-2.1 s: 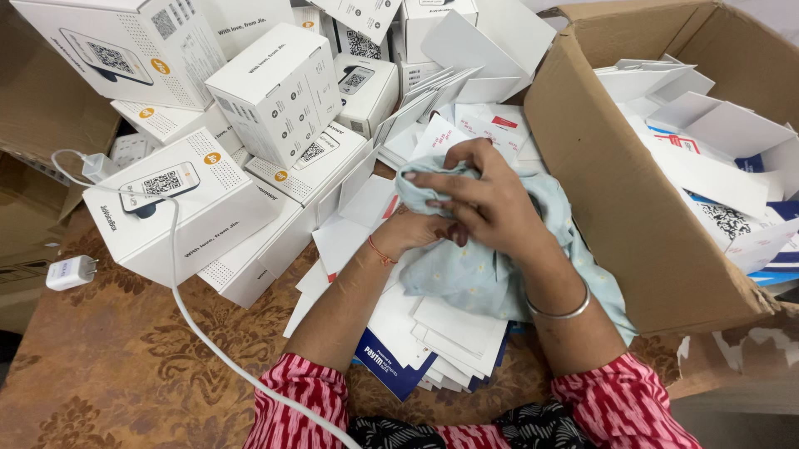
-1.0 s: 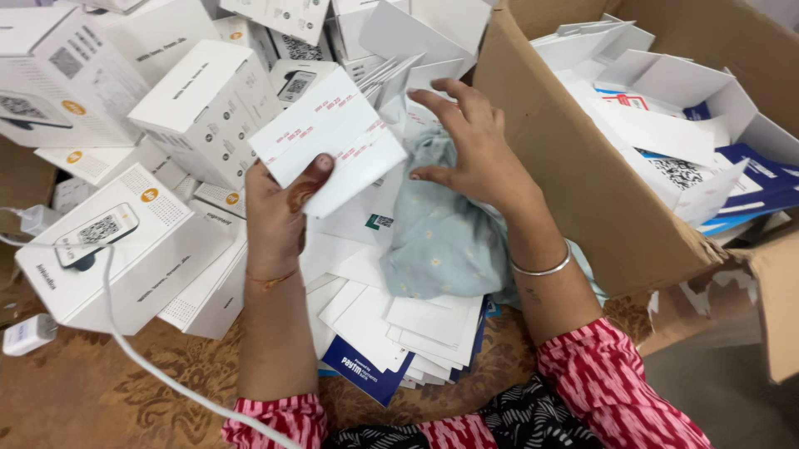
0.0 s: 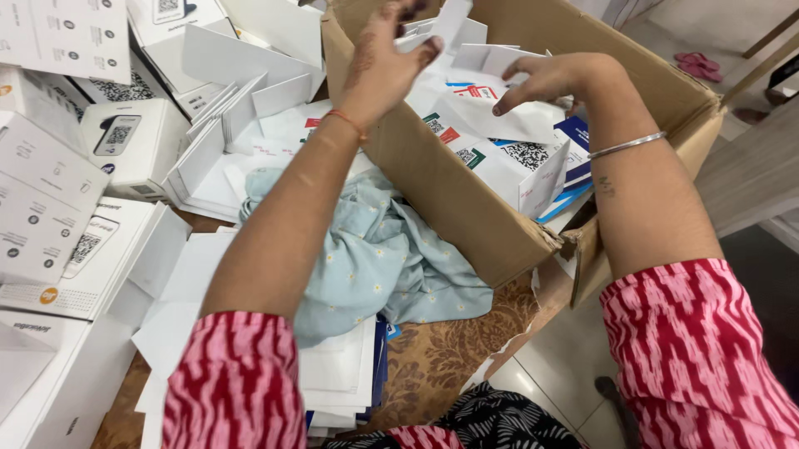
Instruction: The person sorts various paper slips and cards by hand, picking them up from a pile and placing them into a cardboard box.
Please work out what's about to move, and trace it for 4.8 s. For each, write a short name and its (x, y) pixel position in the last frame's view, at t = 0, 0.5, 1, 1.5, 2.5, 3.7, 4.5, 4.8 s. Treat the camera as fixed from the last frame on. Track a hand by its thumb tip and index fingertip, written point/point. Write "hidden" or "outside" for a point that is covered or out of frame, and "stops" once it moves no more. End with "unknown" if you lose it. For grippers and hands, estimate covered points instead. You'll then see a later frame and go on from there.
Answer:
light blue floral cloth: (362, 256) (362, 256) (362, 256) (362, 256) (362, 256) (331, 281) (347, 234) (336, 239)
white folded QR stand: (434, 94) (427, 92) (421, 80) (416, 80) (413, 84) hidden hidden hidden
left hand: (440, 37)/outside (450, 118)/(448, 105) (445, 122)/(439, 114) (443, 124)/(442, 123) (441, 115)/(439, 119) (125, 252)/(88, 232) (148, 270)/(133, 265) (147, 265)/(128, 266)
right hand: (500, 118)/(503, 80) (466, 159)/(478, 108) (442, 160)/(475, 125) (446, 167)/(456, 127) (460, 166)/(462, 131) (315, 336)/(236, 280) (261, 253)/(261, 220) (254, 274)/(257, 230)

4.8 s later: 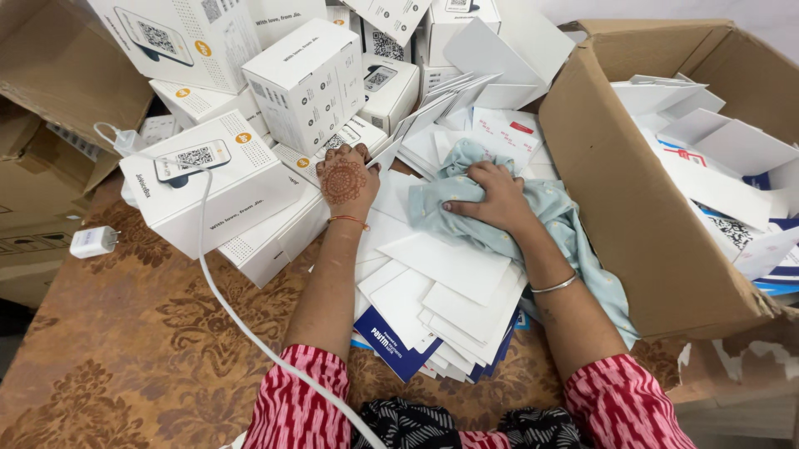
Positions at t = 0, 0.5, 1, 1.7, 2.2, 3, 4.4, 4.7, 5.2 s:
light blue floral cloth: (531, 218) (524, 209) (524, 209) (524, 209) (541, 213) (540, 223) (524, 219) (540, 183) (549, 220)
white folded QR stand: (506, 135) (506, 135) (506, 135) (438, 116) (357, 152) (449, 172) (467, 139) (455, 140) (439, 146)
left hand: (377, 167)/(365, 161) (380, 168)/(367, 164) (381, 167)/(367, 164) (448, 189)/(387, 99) (314, 132)/(312, 94) (424, 162)/(457, 120) (384, 139)/(434, 120) (391, 132)/(446, 115) (407, 139)/(447, 122)
right hand: (450, 212)/(465, 180) (649, 388)/(508, 391) (555, 380)/(505, 321) (471, 130)/(469, 126) (450, 207)/(452, 184) (440, 203)/(427, 187) (551, 130)/(544, 122) (598, 127)/(584, 114) (483, 170)/(499, 136)

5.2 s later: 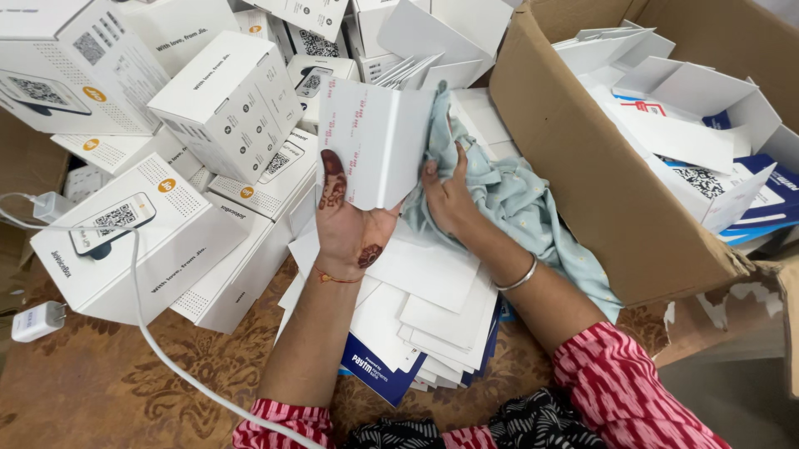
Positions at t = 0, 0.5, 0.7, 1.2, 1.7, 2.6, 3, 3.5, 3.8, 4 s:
light blue floral cloth: (506, 200) (459, 189) stops
white folded QR stand: (377, 143) (397, 129) (483, 85) (638, 67) (659, 87) (625, 106) (625, 107) (626, 104) (621, 104) (620, 122)
left hand: (328, 153)/(370, 124) (332, 140)/(354, 108) (432, 130)/(418, 81) (630, 101)/(590, 32) (599, 101)/(658, 27) (588, 87)/(590, 29) (603, 88)/(607, 19) (598, 88)/(600, 27) (596, 85)/(600, 26) (607, 69)/(594, 26)
right hand: (425, 163)/(437, 122) (459, 157)/(467, 75) (529, 100)/(533, 49) (700, 99)/(662, 60) (655, 166)/(646, 87) (618, 193)/(605, 115) (605, 174)/(619, 111) (601, 166)/(633, 123) (594, 161)/(601, 127) (606, 149)/(613, 134)

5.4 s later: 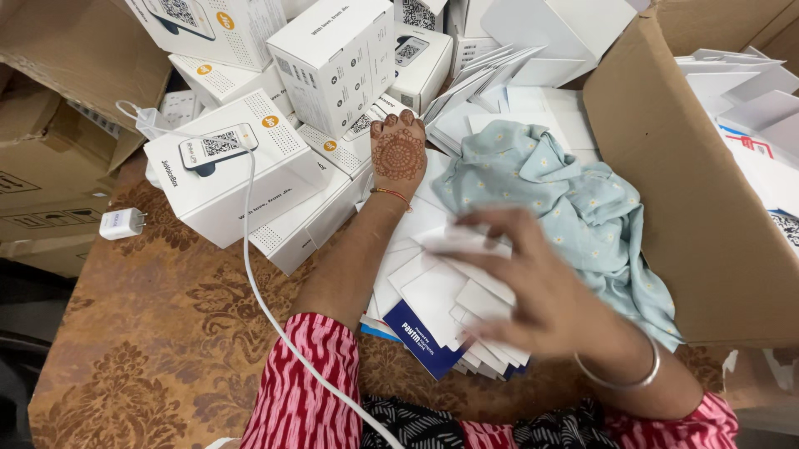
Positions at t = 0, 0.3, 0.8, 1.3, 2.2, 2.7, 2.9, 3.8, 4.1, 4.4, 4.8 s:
light blue floral cloth: (556, 206) (561, 214) (561, 213) (598, 196) (560, 191) (535, 174) (538, 168) (527, 174) (532, 174) (569, 189) (549, 200)
white folded QR stand: (434, 175) (459, 196) (449, 163) (488, 173) (520, 60) outside outside (791, 190) stops
left hand: (414, 140)/(414, 132) (442, 126)/(431, 128) (455, 154)/(456, 143) (457, 128)/(462, 103) (452, 73)/(439, 38) (767, 76)/(790, 32) outside (755, 195)/(749, 189) (791, 167)/(796, 158) (511, 132)/(514, 122) (475, 191)/(456, 163)
right hand: (449, 330)/(433, 246) (507, 209)/(507, 168) (460, 240)/(453, 203) (527, 136)/(536, 135) (624, 138)/(600, 133) (598, 144)/(575, 141) (590, 151)/(570, 148) (582, 157)/(574, 148) (580, 153)/(581, 139) (601, 141)/(634, 111) (527, 170)/(530, 148)

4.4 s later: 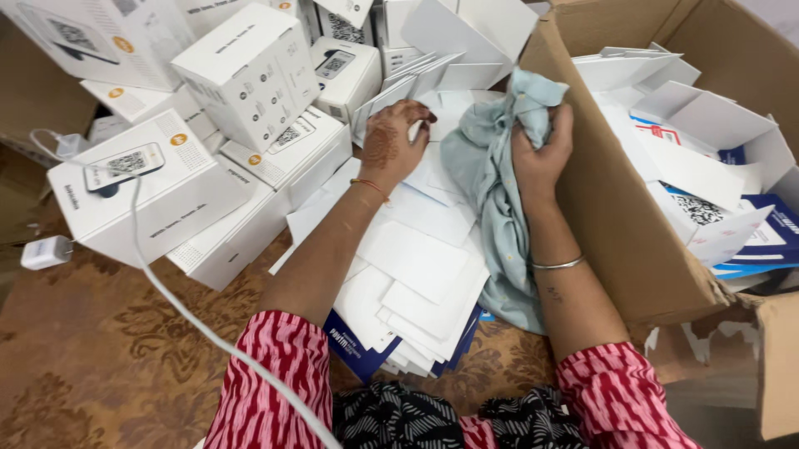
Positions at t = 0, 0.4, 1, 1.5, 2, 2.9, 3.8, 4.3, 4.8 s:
light blue floral cloth: (499, 181) (481, 195) (489, 200) (505, 190) (400, 259) stops
long glossy white card: hidden hidden hidden hidden hidden (444, 118) (436, 157) (484, 66) (669, 79)
left hand: (428, 130)/(430, 121) (407, 189)/(390, 164) (411, 202)/(404, 176) (383, 154)/(383, 136) (376, 141)/(379, 123) (368, 149)/(377, 142) (379, 157)/(388, 157) (457, 115)/(458, 105) (613, 65)/(625, 41)
right hand: (513, 132)/(537, 102) (454, 165)/(454, 144) (500, 156)/(494, 124) (508, 151)/(512, 106) (398, 208)/(400, 172) (431, 145)/(459, 125) (444, 151)/(470, 142) (499, 127)/(513, 88) (585, 186)/(612, 199)

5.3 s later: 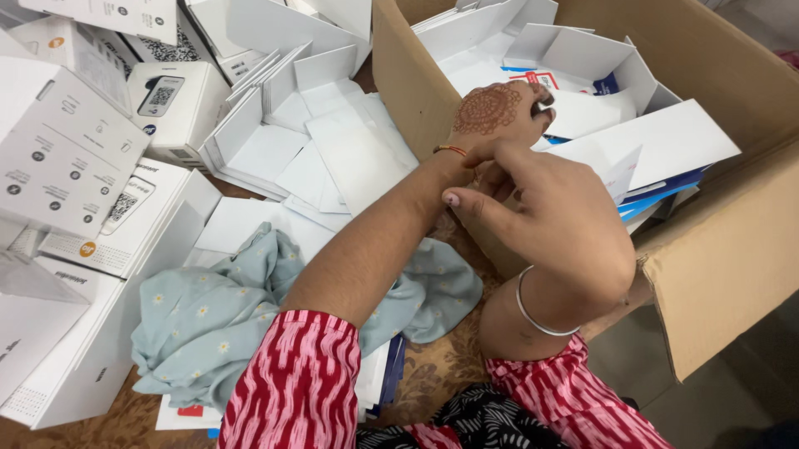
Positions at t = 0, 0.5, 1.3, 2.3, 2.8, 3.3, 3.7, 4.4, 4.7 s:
blue Paytm QR card: hidden hidden (264, 73) (250, 141) (235, 162) (208, 96) (219, 101) hidden hidden
red Airtel QR card: hidden hidden (315, 103) (357, 69) (277, 166) (237, 160) (239, 164) (220, 144) (199, 149)
blue Paytm QR card: hidden hidden hidden hidden hidden hidden (309, 99) (278, 126) (304, 109)
blue Paytm QR card: hidden hidden hidden hidden hidden hidden (328, 77) (251, 161) (248, 138)
left hand: (551, 115)/(542, 110) (316, 122)/(313, 99) (250, 165)/(260, 154) (262, 184)/(247, 159) (259, 180)/(269, 162) (235, 170)/(239, 160) (237, 171)/(245, 159) (265, 179)/(283, 171) (256, 175)/(270, 168)
right hand: (454, 199)/(480, 164) (363, 194)/(394, 162) (330, 120)/(340, 117) (366, 109)/(361, 103) (299, 164)/(304, 141) (353, 160)/(380, 135) (344, 111)/(357, 106) (312, 129)/(306, 120) (337, 111)/(331, 93)

